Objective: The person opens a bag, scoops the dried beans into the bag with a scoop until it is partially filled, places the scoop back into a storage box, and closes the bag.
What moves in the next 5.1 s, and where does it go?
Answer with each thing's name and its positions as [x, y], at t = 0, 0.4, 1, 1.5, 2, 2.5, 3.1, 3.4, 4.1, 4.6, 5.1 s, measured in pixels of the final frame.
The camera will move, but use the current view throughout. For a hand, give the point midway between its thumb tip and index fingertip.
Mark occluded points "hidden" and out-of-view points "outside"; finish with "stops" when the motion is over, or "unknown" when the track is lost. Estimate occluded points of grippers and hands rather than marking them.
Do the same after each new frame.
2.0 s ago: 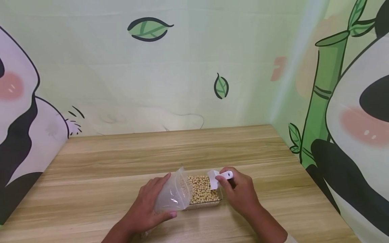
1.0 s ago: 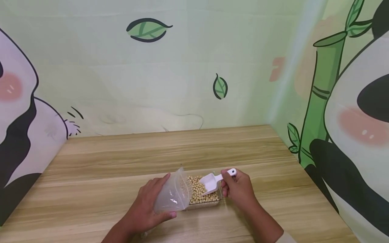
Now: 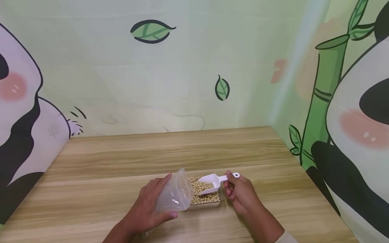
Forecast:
white plastic scoop: [216, 181] [217, 179] [219, 175] [209, 178] [206, 180] [223, 171] [220, 178] [218, 181] stops
right hand: [221, 170] [223, 168] [225, 164] [216, 168] [212, 172] [227, 162] [218, 171] [215, 174] [218, 171] [220, 172] [223, 169]

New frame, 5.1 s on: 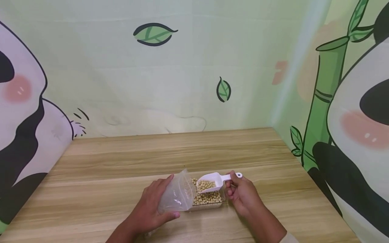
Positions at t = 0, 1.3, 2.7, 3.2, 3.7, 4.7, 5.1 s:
white plastic scoop: [218, 180] [209, 180] [222, 177] [219, 180] [217, 182] [217, 182] [218, 179]
right hand: [224, 170] [216, 170] [223, 168] [218, 171] [218, 172] [222, 171] [225, 168]

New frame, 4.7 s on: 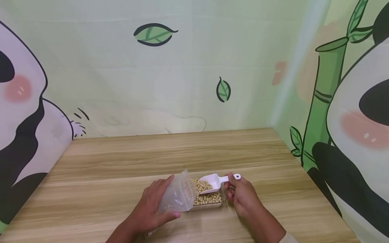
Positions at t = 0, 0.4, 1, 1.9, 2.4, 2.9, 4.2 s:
white plastic scoop: [217, 182] [218, 179] [215, 176] [208, 180] [214, 177] [222, 175] [217, 183]

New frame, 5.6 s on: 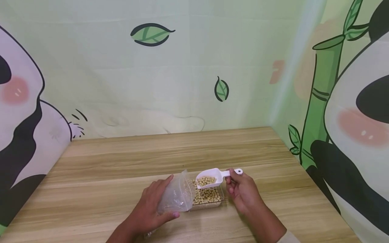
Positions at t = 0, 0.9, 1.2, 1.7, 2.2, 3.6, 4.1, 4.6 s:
white plastic scoop: [218, 177] [210, 178] [207, 180] [203, 184] [218, 175] [217, 180] stops
right hand: [224, 166] [217, 167] [213, 170] [209, 176] [222, 165] [215, 172] stops

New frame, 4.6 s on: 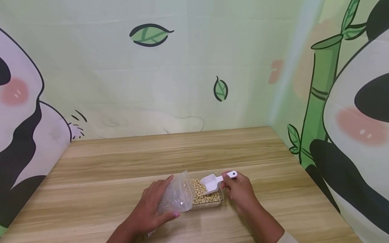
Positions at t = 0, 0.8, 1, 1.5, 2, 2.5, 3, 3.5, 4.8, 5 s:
white plastic scoop: [216, 181] [216, 181] [215, 181] [216, 178] [211, 177] [205, 181] [211, 179] [222, 176] [216, 180] [216, 182]
right hand: [217, 171] [221, 171] [221, 171] [222, 168] [218, 167] [210, 172] [216, 168] [223, 165] [215, 172] [216, 172]

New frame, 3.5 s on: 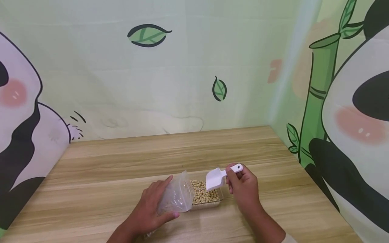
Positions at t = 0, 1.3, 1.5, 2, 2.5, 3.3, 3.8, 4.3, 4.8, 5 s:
white plastic scoop: [221, 176] [216, 180] [215, 182] [215, 182] [216, 181] [213, 177] [209, 179] [208, 180] [219, 174] [220, 175]
right hand: [222, 165] [214, 172] [216, 172] [218, 173] [220, 171] [221, 167] [215, 168] [213, 168] [222, 164] [219, 167]

